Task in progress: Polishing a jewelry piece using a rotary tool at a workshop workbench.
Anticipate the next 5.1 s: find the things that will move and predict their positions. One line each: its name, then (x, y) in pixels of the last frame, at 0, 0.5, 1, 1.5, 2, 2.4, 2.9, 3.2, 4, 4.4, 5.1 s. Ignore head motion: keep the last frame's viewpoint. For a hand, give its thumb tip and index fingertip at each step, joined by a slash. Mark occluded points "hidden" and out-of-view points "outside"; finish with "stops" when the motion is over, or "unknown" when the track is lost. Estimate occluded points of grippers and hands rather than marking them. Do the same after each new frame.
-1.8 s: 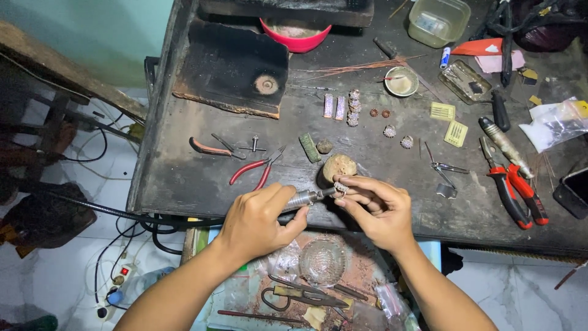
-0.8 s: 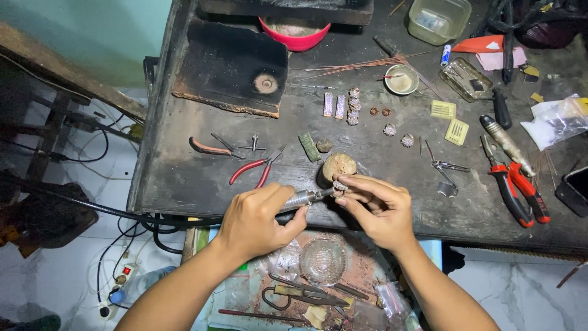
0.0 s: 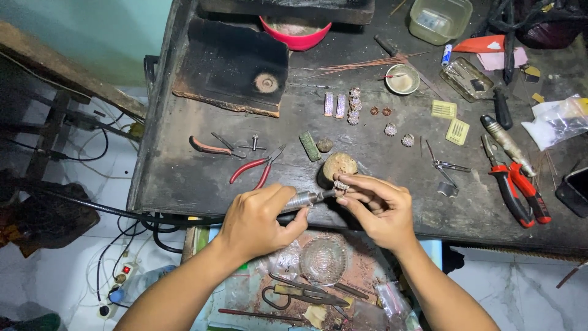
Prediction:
right hand: (339, 199)/(343, 178) (342, 198)/(344, 178) (342, 199)/(344, 179) (341, 196)/(344, 178) (343, 197)/(349, 188) (342, 198)/(350, 189) (341, 199)/(351, 190) (335, 197)/(350, 190) (336, 196)/(351, 194) (338, 195)/(352, 195) (337, 196)/(350, 199)

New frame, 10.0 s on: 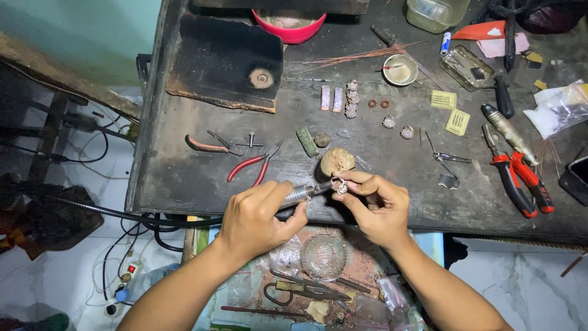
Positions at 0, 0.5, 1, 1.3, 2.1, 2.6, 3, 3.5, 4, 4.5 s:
right hand: (338, 190)/(352, 193) (340, 191)/(353, 193) (342, 191)/(354, 185) (343, 193)/(356, 180) (345, 191)/(352, 178) (347, 190)/(352, 178) (345, 190)/(350, 178) (346, 191)/(351, 177) (352, 187)/(347, 183) (341, 192)/(351, 174)

